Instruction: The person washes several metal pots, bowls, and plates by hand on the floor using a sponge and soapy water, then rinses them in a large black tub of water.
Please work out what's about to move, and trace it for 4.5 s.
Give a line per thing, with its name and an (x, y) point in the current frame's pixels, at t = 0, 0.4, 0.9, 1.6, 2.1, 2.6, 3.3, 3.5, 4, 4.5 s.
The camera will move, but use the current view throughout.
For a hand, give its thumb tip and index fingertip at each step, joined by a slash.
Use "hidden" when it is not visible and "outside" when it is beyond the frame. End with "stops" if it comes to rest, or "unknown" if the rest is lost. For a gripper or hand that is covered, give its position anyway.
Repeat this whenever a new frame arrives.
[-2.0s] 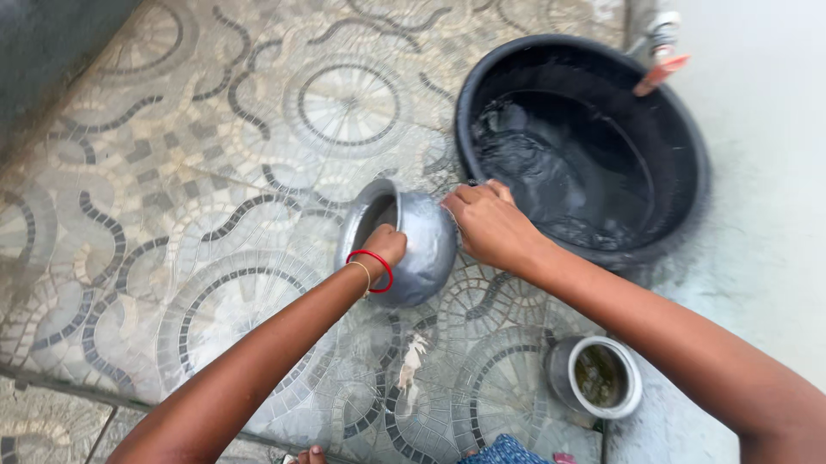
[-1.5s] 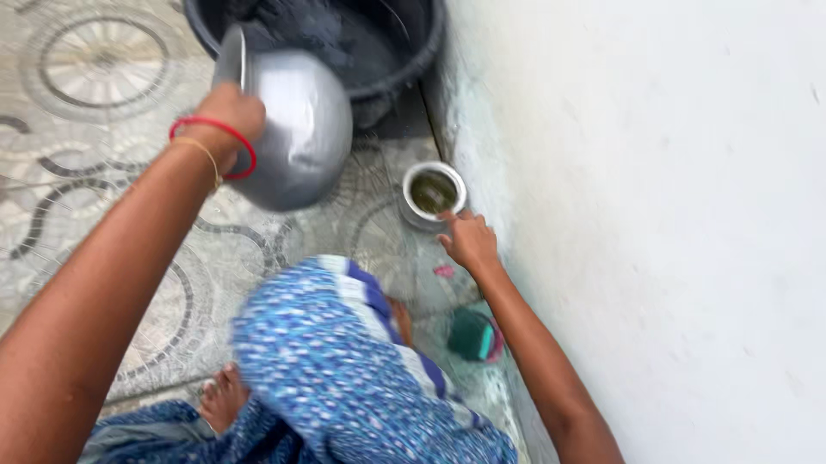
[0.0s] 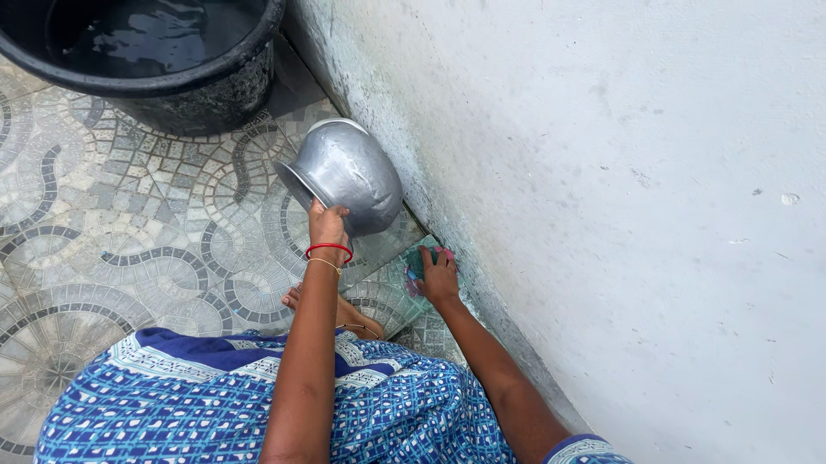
large round aluminium pot: (343, 178) (339, 180) (285, 175) (295, 180) (304, 188) (295, 192) (298, 198) (297, 201) (94, 156) outside
green scrub pad: (418, 262) (430, 245) (411, 192) (405, 206) (422, 262) (414, 262) (417, 265) (415, 263) (288, 150) outside
turquoise soap bar: hidden (433, 246) (406, 199) (397, 209) (420, 275) (416, 275) (410, 282) (408, 285) (403, 291) (403, 291)
left hand: (345, 210)/(337, 185) (340, 210)/(330, 185) (301, 208)/(285, 188) (306, 210)/(293, 188) (317, 213)/(307, 195) (310, 215)/(299, 194) (313, 219)/(305, 201) (314, 217)/(301, 195) (82, 131)/(80, 111) outside
right hand: (418, 286)/(421, 246) (418, 259)/(425, 230) (431, 172)/(409, 180) (411, 179)/(382, 183) (416, 261)/(436, 255) (412, 270)/(418, 244) (408, 269)/(424, 258) (406, 268)/(424, 256) (305, 120)/(298, 123) outside

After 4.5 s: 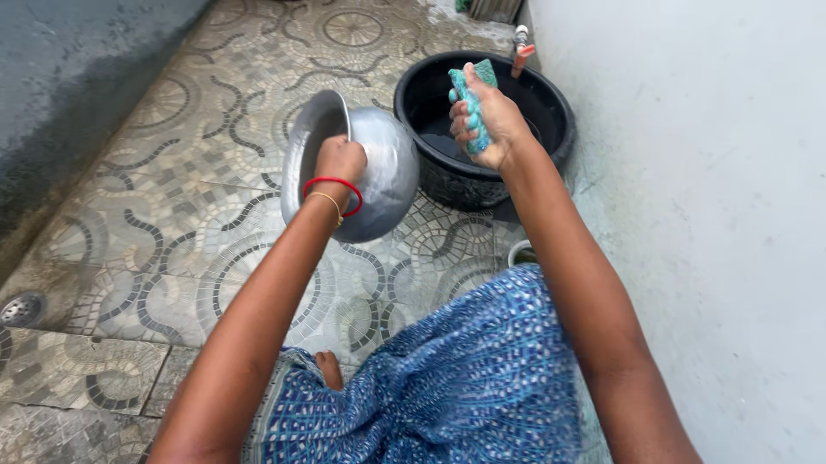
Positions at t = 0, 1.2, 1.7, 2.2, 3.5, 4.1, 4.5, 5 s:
large round aluminium pot: (354, 170) (373, 178) (467, 204) (415, 196) (354, 184) (324, 228) (325, 227) (320, 213)
green scrub pad: (472, 103) (445, 140) (532, 394) (546, 395) (336, 171) (306, 226) (319, 217) (316, 176)
left hand: (352, 151)/(366, 152) (374, 154)/(373, 162) (455, 178)/(459, 183) (409, 164)/(414, 169) (323, 174)/(315, 178) (295, 229)/(293, 228) (310, 222)/(306, 225) (273, 179)/(278, 177)
right hand: (466, 66)/(458, 98) (437, 147)/(434, 146) (531, 410)/(543, 402) (540, 411)/(563, 410) (381, 141)/(370, 133) (497, 181)/(500, 185) (375, 128)/(376, 132) (316, 199)/(307, 181)

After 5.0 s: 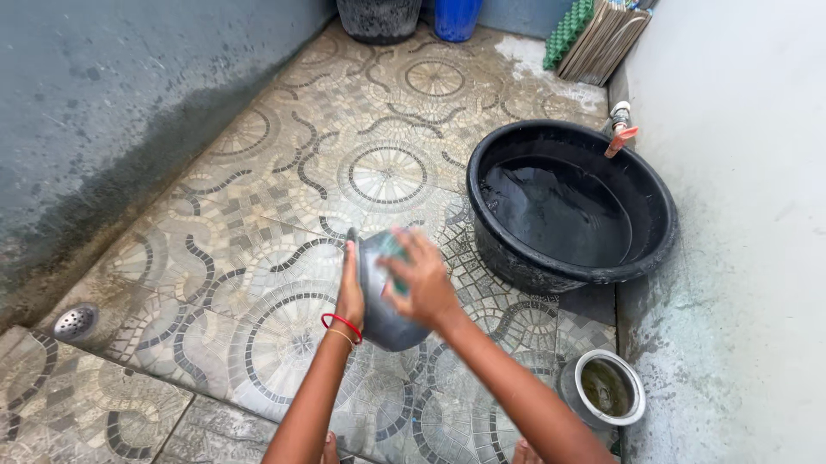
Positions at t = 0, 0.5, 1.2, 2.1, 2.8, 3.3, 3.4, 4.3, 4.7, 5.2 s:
large round aluminium pot: (390, 291) (415, 293) (464, 314) (446, 301) (469, 328) (471, 322) (474, 327) (456, 312) (448, 295) (450, 337)
green scrub pad: (395, 258) (422, 330) (489, 267) (432, 334) (466, 257) (500, 255) (503, 250) (455, 299) (476, 241) (434, 321)
left hand: (347, 251)/(351, 242) (364, 267)/(382, 267) (418, 264)/(436, 265) (384, 260)/(409, 252) (414, 275)/(417, 259) (410, 277)/(418, 265) (412, 281)/(419, 267) (408, 267)/(457, 276) (424, 282)/(463, 295) (405, 284)/(440, 294)
right hand: (391, 284)/(384, 262) (408, 351)/(401, 324) (480, 281)/(482, 242) (416, 352)/(417, 309) (454, 273)/(467, 251) (499, 205)/(498, 233) (501, 200)/(498, 231) (465, 305)/(467, 263) (464, 246)/(465, 227) (419, 341)/(437, 318)

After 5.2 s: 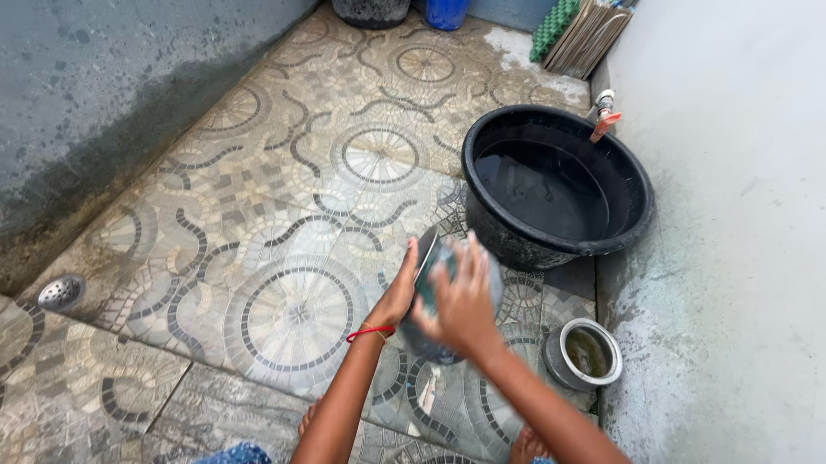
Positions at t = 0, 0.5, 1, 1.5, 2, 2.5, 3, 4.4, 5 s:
large round aluminium pot: (449, 296) (427, 252) (419, 246) (461, 274) (452, 278) (458, 274) (465, 257) (439, 295) (456, 285)
green scrub pad: (436, 280) (475, 270) (491, 249) (499, 200) (435, 235) (439, 212) (470, 185) (405, 295) (497, 215)
left hand: (409, 244)/(440, 257) (356, 239)/(391, 229) (351, 244)/(389, 230) (402, 249)/(409, 242) (379, 243)/(415, 239) (386, 248)/(403, 241) (431, 272)/(436, 279) (377, 250)/(418, 259) (396, 249)/(410, 271)
right hand: (422, 298)/(439, 277) (454, 270)/(463, 238) (484, 247)/(489, 224) (490, 156)/(487, 182) (421, 255)/(432, 219) (437, 224)/(448, 218) (463, 197)/(464, 174) (410, 321)/(406, 291) (508, 202)/(475, 214)

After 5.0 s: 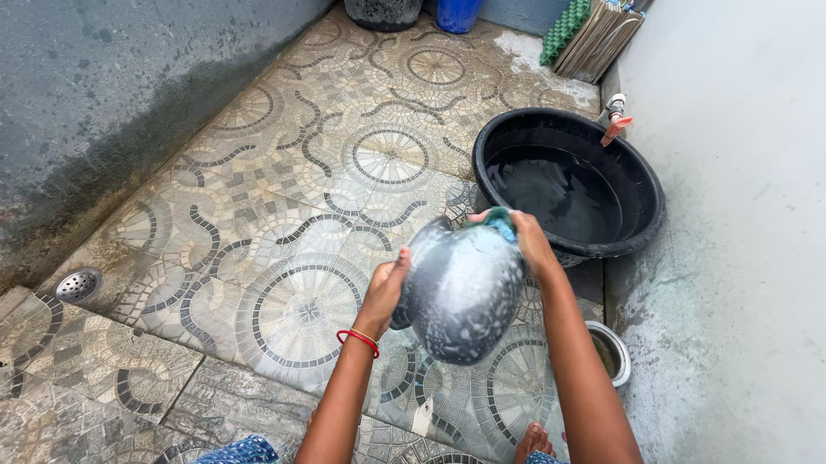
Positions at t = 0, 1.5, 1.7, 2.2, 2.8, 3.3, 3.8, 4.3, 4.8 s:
large round aluminium pot: (458, 290) (463, 282) (463, 281) (429, 269) (444, 297) (454, 301) (472, 273) (514, 225) (527, 208)
green scrub pad: (499, 222) (507, 213) (512, 200) (445, 242) (439, 276) (515, 278) (541, 289) (569, 300) (587, 198)
left hand: (401, 253)/(414, 275) (408, 257)/(412, 252) (409, 255)/(416, 252) (408, 250)/(425, 259) (397, 255)/(402, 252) (407, 274)/(428, 280) (426, 287)/(420, 258) (474, 206)/(487, 171) (506, 189)/(518, 157)
right hand: (510, 209)/(478, 220) (511, 167)/(505, 197) (496, 167)/(495, 194) (436, 267)/(433, 236) (406, 311)/(423, 263) (524, 270)/(499, 264) (497, 303)/(460, 285) (598, 274)/(574, 288) (597, 164)/(582, 176)

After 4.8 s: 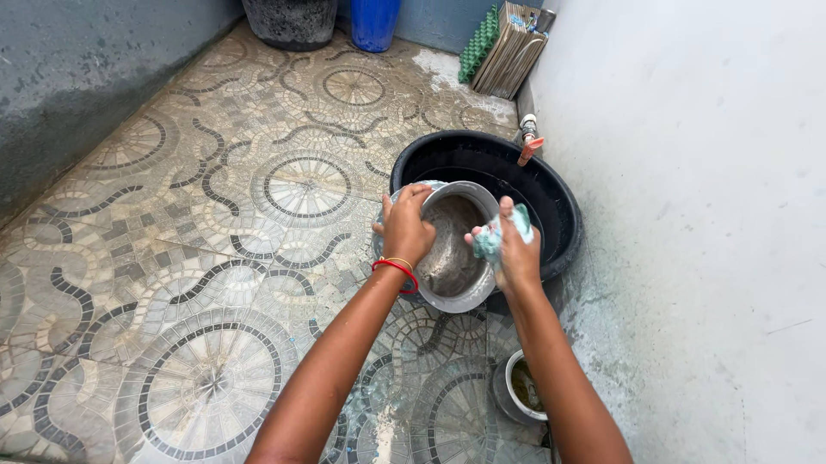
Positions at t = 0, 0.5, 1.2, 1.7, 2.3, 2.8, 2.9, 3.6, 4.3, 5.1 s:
large round aluminium pot: (445, 245) (451, 241) (454, 246) (454, 247) (456, 249) (452, 249) (454, 251) (458, 249) (450, 236) (467, 228)
green scrub pad: (501, 235) (497, 181) (449, 246) (444, 269) (454, 229) (463, 230) (466, 230) (453, 257) (438, 286) (507, 240)
left hand: (423, 226)/(433, 192) (429, 220)/(440, 185) (437, 229)/(454, 189) (435, 228)/(453, 189) (436, 229)/(459, 196) (440, 237)/(461, 201) (437, 233)/(459, 199) (449, 226)/(471, 198) (433, 213)/(442, 177) (462, 210)/(488, 180)
right hand: (507, 200)/(495, 212) (477, 161)/(485, 192) (443, 252)/(440, 243) (442, 259)/(437, 244) (458, 247)/(452, 231) (431, 282)/(428, 276) (439, 291)/(446, 283) (403, 289)/(411, 278) (435, 292)/(434, 262) (504, 260)/(496, 242)

